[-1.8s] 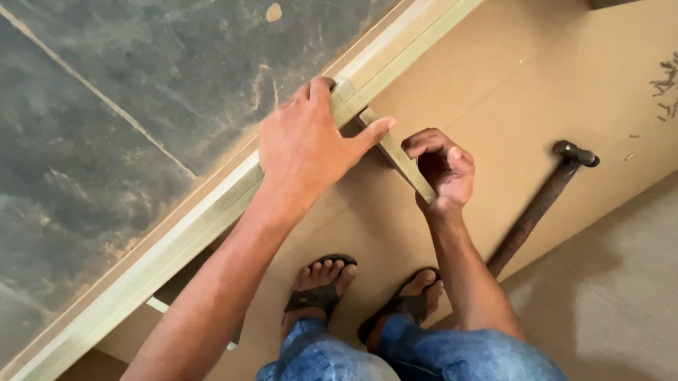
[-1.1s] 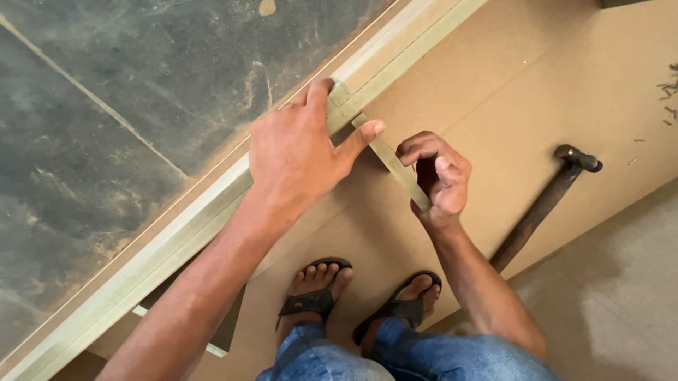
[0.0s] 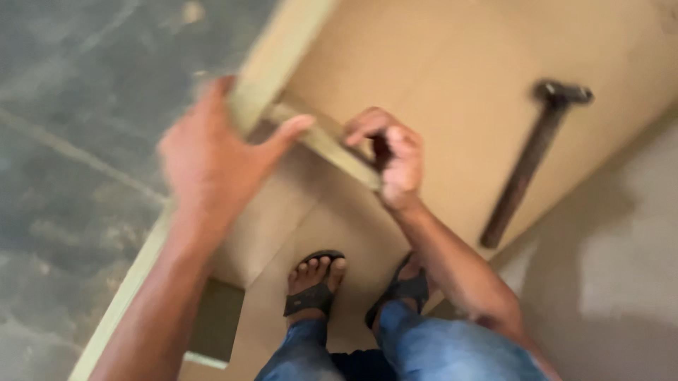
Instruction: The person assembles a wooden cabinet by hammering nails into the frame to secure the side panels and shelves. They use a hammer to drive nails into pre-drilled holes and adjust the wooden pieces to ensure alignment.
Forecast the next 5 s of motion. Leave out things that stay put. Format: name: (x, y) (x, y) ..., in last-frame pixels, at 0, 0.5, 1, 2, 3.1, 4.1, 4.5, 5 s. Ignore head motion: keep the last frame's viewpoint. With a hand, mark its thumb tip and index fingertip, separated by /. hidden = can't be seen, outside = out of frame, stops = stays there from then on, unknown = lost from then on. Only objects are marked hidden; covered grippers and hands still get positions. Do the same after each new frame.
small metal nail: (368, 133) (381, 129) (371, 134) (352, 142) (347, 139) stops
left hand: (305, 124)/(229, 80) (270, 127)/(227, 70) (229, 111)/(191, 124) (278, 138)/(214, 97) outside/(232, 22) outside/(228, 1) outside/(198, 2) outside
right hand: (394, 127)/(352, 142) (411, 131)/(356, 138) (380, 144)/(361, 153) (384, 136)/(335, 144) (359, 144)/(336, 143) (354, 151)/(335, 145) stops

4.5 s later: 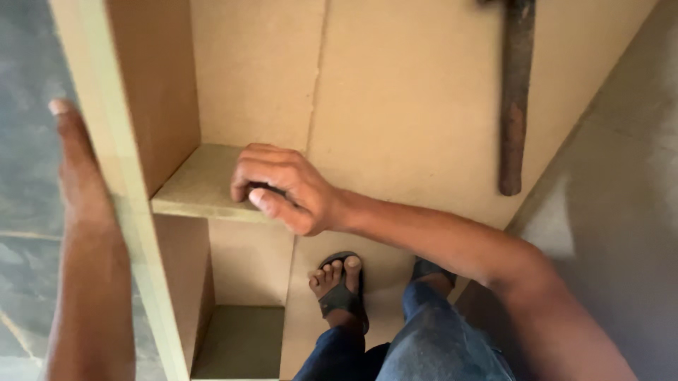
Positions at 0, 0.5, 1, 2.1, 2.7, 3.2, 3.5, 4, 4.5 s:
ball-peen hammer with wooden handle: (516, 72) (516, 72) (516, 72) (516, 72) (525, 53) (536, 46) (544, 26) (493, 83) (389, 207)
small metal nail: (251, 191) (252, 190) (253, 189) (336, 249) hidden hidden hidden hidden hidden
left hand: (62, 109)/(111, 105) (63, 104)/(108, 103) (79, 95)/(134, 105) (323, 273)/(312, 272) (250, 193)/(243, 189) (258, 184)/(249, 178) (245, 193)/(236, 188) (244, 194)/(236, 191) (238, 190)/(231, 186)
right hand: (256, 198)/(247, 196) (262, 195)/(249, 197) (259, 192)/(252, 191) (360, 236)/(359, 223) (505, 77)/(549, 37) (520, 64)/(568, 16) (536, 45)/(582, 2) (488, 80)/(500, 71) (379, 221)/(377, 213)

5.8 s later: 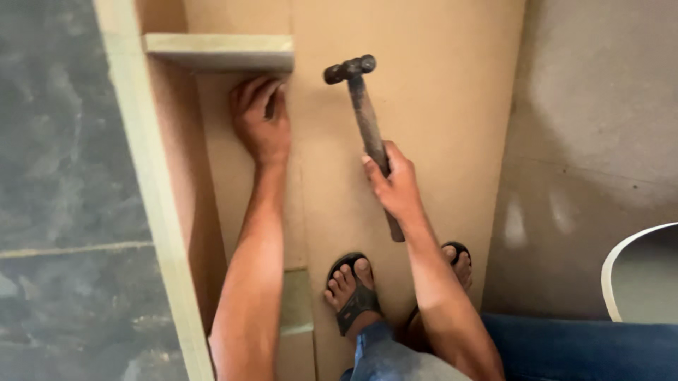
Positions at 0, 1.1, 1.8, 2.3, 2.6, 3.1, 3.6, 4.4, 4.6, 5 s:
ball-peen hammer with wooden handle: (370, 132) (361, 136) (336, 135) (335, 141) (341, 142) (330, 149) (336, 142) (324, 142) (345, 152) (330, 145)
left hand: (280, 90)/(276, 83) (285, 93)/(280, 87) (288, 96)/(284, 90) (288, 97)/(284, 91) (287, 102)/(282, 91) (288, 154)/(280, 119) stops
right hand: (365, 157)/(369, 154) (360, 161)/(364, 152) (350, 171)/(358, 150) (346, 173)/(354, 154) (347, 172)/(356, 153) (340, 166)/(347, 148) (341, 167)/(352, 158) (336, 168)/(346, 156) (339, 169)/(351, 156) (341, 166)/(350, 151)

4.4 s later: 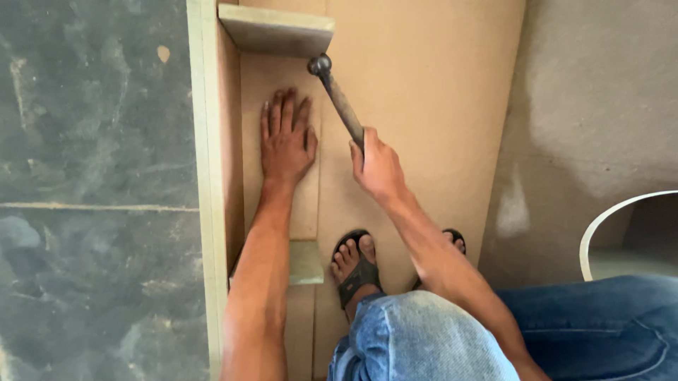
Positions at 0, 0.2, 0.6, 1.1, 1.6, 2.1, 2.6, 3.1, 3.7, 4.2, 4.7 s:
ball-peen hammer with wooden handle: (347, 114) (366, 123) (354, 117) (355, 108) (363, 117) (361, 116) (358, 128) (355, 117) (352, 110) (361, 115) (386, 116)
right hand: (353, 144)/(362, 134) (357, 144)/(368, 133) (358, 141)/(367, 130) (361, 138)/(370, 127) (365, 147)/(373, 133) (363, 144)/(372, 133) (358, 146)/(368, 137) (352, 137)/(361, 132) (352, 134)/(363, 131) (353, 137)/(363, 133) (379, 133)/(392, 131)

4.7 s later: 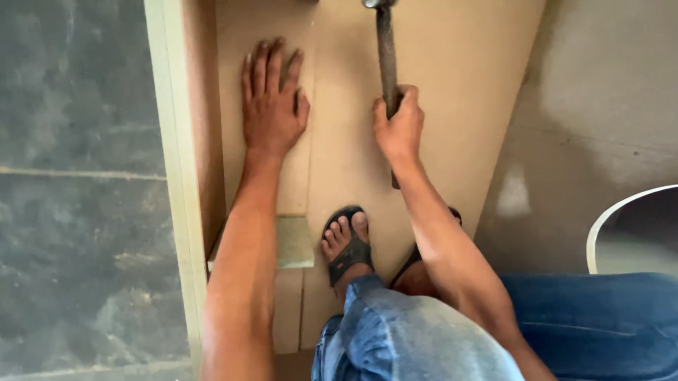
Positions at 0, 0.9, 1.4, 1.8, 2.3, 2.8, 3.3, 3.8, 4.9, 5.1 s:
ball-peen hammer with wooden handle: (389, 76) outside outside outside (406, 73) (385, 119) (360, 153) (363, 147) (352, 157) (354, 147)
small metal nail: hidden hidden hidden (374, 8) (308, 102) (309, 110) (310, 113) hidden hidden hidden
right hand: (380, 97)/(395, 94) outside outside outside (393, 83)/(391, 79) (379, 140)/(391, 134) (368, 178)/(378, 159) (368, 172)/(379, 157) (359, 174)/(369, 164) (359, 169)/(368, 156)

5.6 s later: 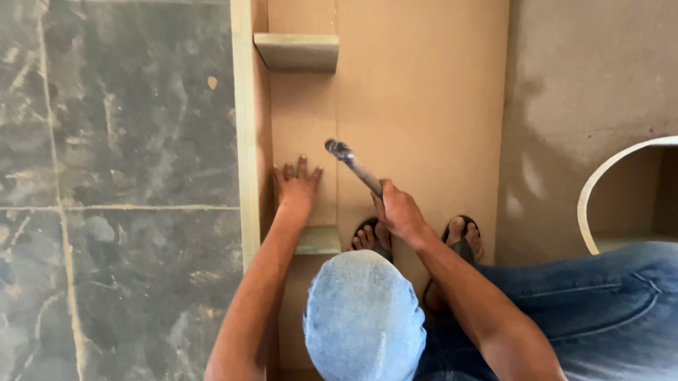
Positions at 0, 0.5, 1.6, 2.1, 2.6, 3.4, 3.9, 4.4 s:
ball-peen hammer with wooden handle: (367, 178) (360, 164) (354, 170) (360, 174) (362, 167) (374, 166) (360, 174) (362, 157)
left hand: (308, 185)/(319, 166) (308, 183)/(318, 165) (309, 184)/(319, 166) (309, 187)/(320, 165) (309, 184)/(320, 164) (324, 172)/(329, 148) (311, 173)/(310, 153) (309, 174)/(309, 156)

